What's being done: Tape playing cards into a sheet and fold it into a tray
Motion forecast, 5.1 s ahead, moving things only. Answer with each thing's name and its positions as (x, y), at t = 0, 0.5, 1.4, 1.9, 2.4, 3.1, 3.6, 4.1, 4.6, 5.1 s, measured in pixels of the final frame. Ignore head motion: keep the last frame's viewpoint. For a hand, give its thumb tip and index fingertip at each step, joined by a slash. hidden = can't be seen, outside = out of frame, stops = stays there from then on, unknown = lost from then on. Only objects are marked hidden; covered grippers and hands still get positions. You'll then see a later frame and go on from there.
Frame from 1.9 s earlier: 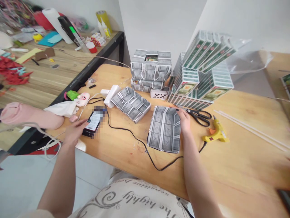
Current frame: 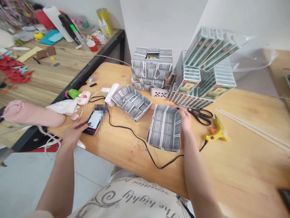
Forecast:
left hand: (90, 125)/(87, 119) (90, 124)/(88, 119) (101, 111)/(95, 110) (100, 112)/(94, 110) (122, 108)/(123, 103) (160, 114)/(164, 103) (158, 113)/(164, 106) (159, 111)/(164, 107) (159, 111)/(165, 107) (158, 112)/(163, 104)
right hand: (179, 109)/(173, 107) (179, 109)/(173, 107) (179, 110)/(173, 108) (179, 110)/(173, 108) (180, 109)/(174, 107) (179, 108)/(173, 107) (179, 108)/(172, 108) (211, 115)/(210, 114) (212, 135)/(215, 140) (212, 135)/(216, 140)

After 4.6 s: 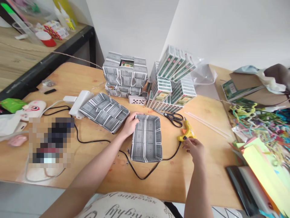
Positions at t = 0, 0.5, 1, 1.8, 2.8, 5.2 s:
rectangular playing-card tray with lengthwise stripes: (146, 138) (147, 138) (145, 140) (144, 140) (147, 137) (153, 137)
left hand: (138, 121)/(143, 115) (137, 122)/(141, 113) (137, 124)/(142, 111) (135, 125)/(142, 111) (140, 122)/(140, 121) (140, 118)/(144, 112)
right hand: (184, 137)/(187, 140) (184, 137)/(187, 140) (159, 120)/(159, 114) (161, 115)/(155, 115) (163, 116)/(151, 113) (166, 113)/(162, 113)

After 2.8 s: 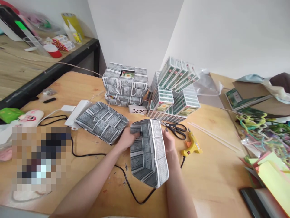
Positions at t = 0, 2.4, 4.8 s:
rectangular playing-card tray with lengthwise stripes: (148, 152) (154, 152) (157, 150)
left hand: (140, 134)/(140, 133) (140, 130)/(145, 124) (140, 134)/(142, 133)
right hand: (165, 129)/(152, 124) (168, 125)/(164, 125) (173, 127)/(169, 122)

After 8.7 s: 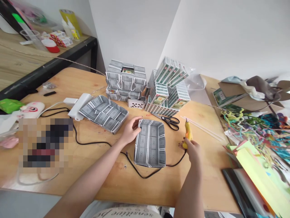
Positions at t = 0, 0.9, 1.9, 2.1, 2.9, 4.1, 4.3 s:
rectangular playing-card tray with lengthwise stripes: (150, 143) (146, 149) (143, 154) (143, 155) (143, 155) (145, 149) (146, 149)
yellow hot glue gun: (188, 133) (167, 116) (163, 119) (162, 119) (165, 119) (177, 136) (173, 135)
left hand: (140, 129)/(142, 118) (138, 128)/(145, 123) (142, 126)/(146, 127) (142, 127)/(146, 127) (142, 128)/(146, 128) (138, 134)/(140, 123) (136, 143)/(139, 131)
right hand: (184, 138)/(185, 140) (163, 121)/(168, 125) (157, 122)/(155, 121) (155, 122)/(155, 120) (159, 122)/(158, 121) (170, 137)/(173, 142) (165, 138)/(168, 141)

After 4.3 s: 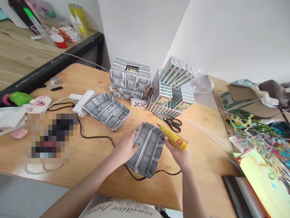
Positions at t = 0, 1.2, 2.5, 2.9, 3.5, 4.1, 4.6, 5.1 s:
rectangular playing-card tray with lengthwise stripes: (146, 150) (144, 147) (143, 126) (138, 115) (146, 112) stops
yellow hot glue gun: (174, 138) (164, 135) (170, 137) (162, 132) (163, 130) (161, 129) stops
left hand: (136, 143)/(140, 131) (131, 139)/(137, 131) (130, 124)/(126, 99) (136, 129)/(131, 119) (135, 124)/(131, 114) stops
right hand: (166, 140)/(169, 143) (157, 136)/(160, 138) (160, 134)/(164, 137) (154, 130)/(153, 128) (157, 130)/(157, 135) (155, 130)/(155, 131) (159, 130)/(151, 130) (173, 127)/(154, 131)

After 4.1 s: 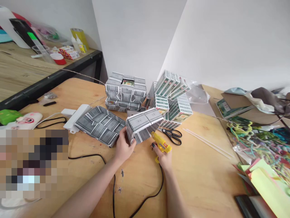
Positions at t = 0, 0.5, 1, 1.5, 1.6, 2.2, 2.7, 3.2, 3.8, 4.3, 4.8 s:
rectangular playing-card tray with lengthwise stripes: (144, 125) (144, 124) (143, 123) (144, 124) (144, 124) (145, 125) (148, 127) (148, 129) (146, 128) (147, 129) (148, 130)
yellow hot glue gun: (161, 144) (159, 142) (159, 142) (159, 144) (160, 142) (160, 144) (158, 143) (157, 143) (154, 143) (153, 145) (155, 146)
right hand: (154, 145)/(154, 145) (159, 145)/(150, 146) (173, 140)/(153, 146) (174, 143)/(153, 151) (174, 142)/(154, 151) (175, 146)/(154, 150) (152, 144)/(151, 148) (151, 144)/(152, 151) (150, 145)/(150, 148) (150, 146)/(152, 150) (152, 149)/(153, 151)

